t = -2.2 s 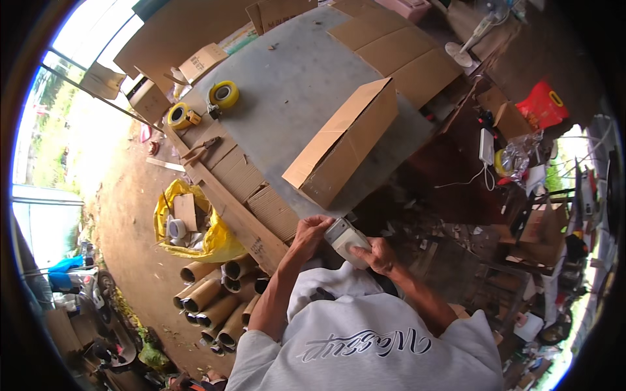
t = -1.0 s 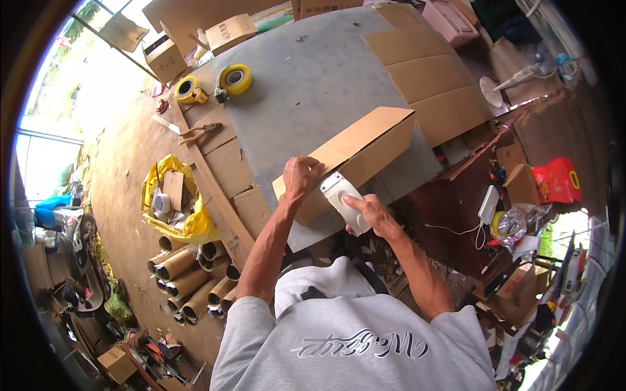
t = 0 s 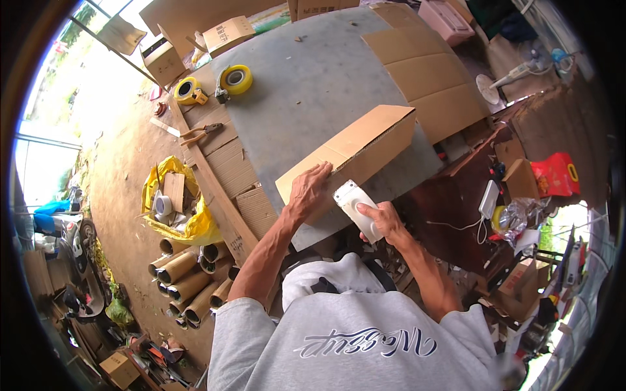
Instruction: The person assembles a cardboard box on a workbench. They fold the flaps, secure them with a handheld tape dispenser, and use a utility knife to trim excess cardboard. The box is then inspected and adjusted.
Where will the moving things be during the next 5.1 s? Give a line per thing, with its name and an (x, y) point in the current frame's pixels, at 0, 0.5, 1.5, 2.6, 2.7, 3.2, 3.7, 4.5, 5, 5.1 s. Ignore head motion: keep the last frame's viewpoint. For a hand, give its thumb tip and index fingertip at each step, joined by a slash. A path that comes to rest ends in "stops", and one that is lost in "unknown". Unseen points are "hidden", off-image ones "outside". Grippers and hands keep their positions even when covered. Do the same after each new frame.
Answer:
white handheld tape dispenser: (358, 209) (357, 206) (351, 238) (272, 240) (276, 231) (279, 221) (273, 228) (273, 267) (284, 276) (284, 276)
left hand: (326, 183)/(330, 166) (336, 181)/(330, 170) (329, 200)/(318, 177) (274, 186)/(274, 189) (278, 176)/(277, 178) (299, 168)/(299, 171) (277, 173)/(278, 173) (251, 214)/(257, 206) (257, 232)/(260, 235) (256, 232)/(257, 233)
right hand: (360, 206)/(362, 221) (351, 196)/(355, 212) (353, 247)/(352, 250) (268, 250)/(280, 251) (268, 242)/(286, 241) (267, 227)/(280, 240) (260, 237)/(274, 242) (267, 278)/(284, 278) (278, 291)/(294, 286) (278, 291)/(293, 288)

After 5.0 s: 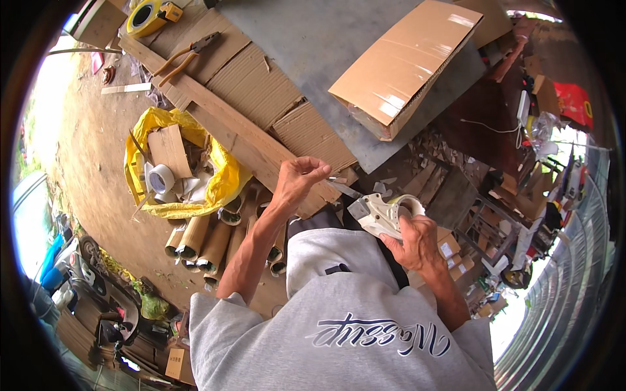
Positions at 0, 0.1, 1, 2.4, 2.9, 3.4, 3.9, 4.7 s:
white handheld tape dispenser: (382, 215) (382, 216) (366, 218) (348, 171) (351, 167) (360, 160) (358, 157) (352, 149)
left hand: (328, 168)/(328, 169) (327, 168)/(326, 169) (325, 151)/(322, 149) (342, 69)/(337, 66) (356, 73)/(351, 69) (352, 50)/(353, 43) (391, 129)/(370, 77) (385, 107)/(371, 61)
right hand: (383, 236)/(398, 224) (383, 237)/(398, 226) (375, 230)/(374, 227) (342, 186)/(355, 184) (343, 181)/(356, 187) (351, 172)/(364, 181) (352, 169)/(366, 166) (350, 166)/(364, 156)

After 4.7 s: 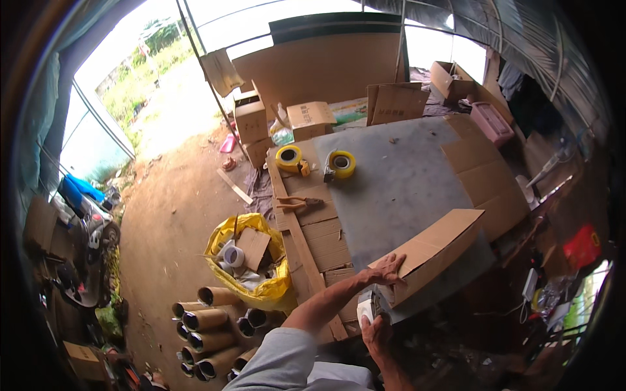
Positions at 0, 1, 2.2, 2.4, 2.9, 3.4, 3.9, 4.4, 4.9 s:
long brown cardboard box: (432, 252) (429, 254) (432, 251) (434, 250) (433, 251) (431, 251) (432, 250) (418, 242) (422, 252)
white handheld tape dispenser: (370, 309) (375, 313) (416, 326) (416, 320) (410, 322) (419, 314) (409, 346) (426, 338) (416, 332)
left hand: (402, 287)/(403, 255) (404, 291)/(408, 255) (400, 289)/(406, 252) (400, 289)/(406, 252) (401, 292)/(407, 255) (413, 283)/(413, 256) (390, 260)/(380, 265) (382, 271)/(375, 264) (400, 297)/(394, 286)
right hand: (363, 320)/(377, 316) (361, 318)/(374, 319) (406, 336)/(415, 339) (402, 327)/(412, 328) (396, 321)/(406, 323) (416, 301)/(415, 312) (410, 338)/(406, 342) (427, 336)/(423, 340) (413, 345)/(420, 336)

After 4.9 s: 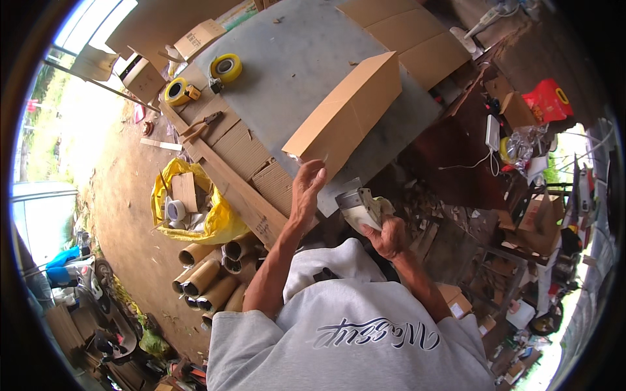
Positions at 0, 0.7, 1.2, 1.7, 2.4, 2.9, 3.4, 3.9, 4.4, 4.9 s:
long brown cardboard box: (345, 115) (345, 115) (345, 115) (346, 116) (348, 114) (343, 108) (342, 105) (337, 104) (368, 106) (344, 107)
white handheld tape dispenser: (362, 209) (302, 202) (312, 206) (317, 204) (356, 204) (367, 178) (361, 184) (357, 178) (398, 175) (368, 225)
left hand: (327, 176)/(319, 165) (280, 165)/(280, 167) (290, 129)/(290, 133) (307, 140)/(296, 130) (308, 152)/(312, 118) (327, 163)/(316, 123) (338, 162)/(322, 124) (335, 156)/(320, 122) (332, 153)/(321, 120) (292, 142)/(294, 146)
right hand: (362, 226)/(369, 212) (299, 213)/(315, 214) (303, 216)/(320, 220) (308, 212)/(324, 219) (345, 216)/(358, 219) (357, 185)/(364, 186) (343, 188)/(353, 189) (349, 185)/(356, 180) (374, 170)/(379, 170) (365, 224)/(362, 234)

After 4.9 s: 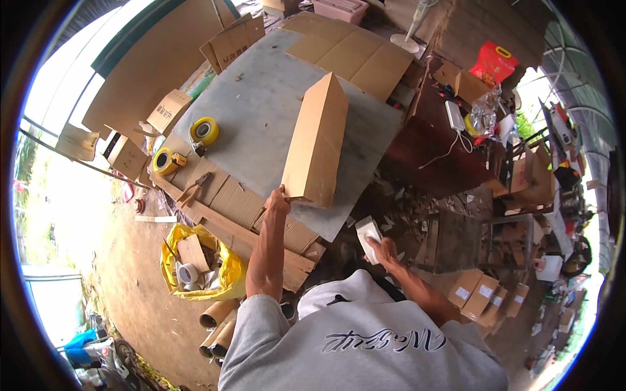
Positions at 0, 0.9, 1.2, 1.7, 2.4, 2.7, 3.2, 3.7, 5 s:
long brown cardboard box: (316, 142) (331, 153) stops
white handheld tape dispenser: (370, 239) (355, 230) (336, 243) (313, 236) (315, 232) (314, 229) (346, 231) (365, 210) (364, 228)
left hand: (279, 186)/(282, 190) (314, 210)/(315, 206) (317, 224)/(321, 230) (299, 212)/(301, 216) (299, 180)/(297, 177) (304, 182)/(293, 168) (315, 201)/(306, 166) (315, 203)/(306, 168) (294, 190)/(294, 192)
right hand: (367, 238)/(368, 249) (354, 245)/(361, 232) (336, 257)/(343, 244) (312, 243)/(322, 243) (310, 242)/(327, 242) (311, 241)/(325, 239) (337, 245)/(349, 247) (356, 221)/(365, 217) (362, 224)/(365, 237)

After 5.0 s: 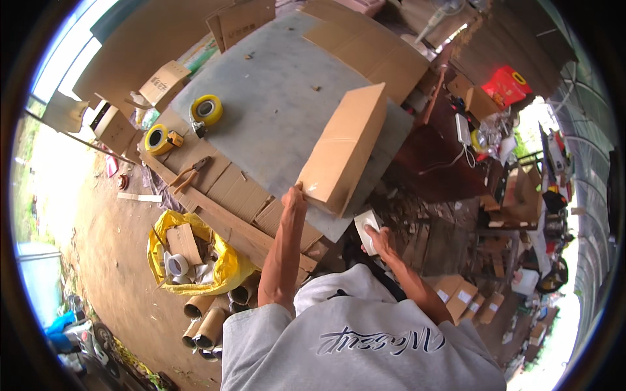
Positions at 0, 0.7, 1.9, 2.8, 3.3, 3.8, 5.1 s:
long brown cardboard box: (343, 149) (329, 141) (339, 143) (339, 143) (344, 144) (342, 142) (335, 145)
white handheld tape dispenser: (369, 231) (395, 216) (347, 210) (332, 208) (344, 221) (363, 233) (340, 214)
left hand: (298, 184)/(298, 186) (303, 195)/(299, 189) (290, 176)/(291, 175) (287, 177)/(281, 173) (319, 168)/(305, 164) (307, 155)/(296, 155) (294, 154)/(289, 163)
right hand: (367, 227)/(368, 240) (402, 220)/(394, 223) (355, 211)/(352, 219) (339, 211)/(337, 217) (350, 223)/(347, 225) (368, 234)/(372, 240) (343, 214)/(340, 215)

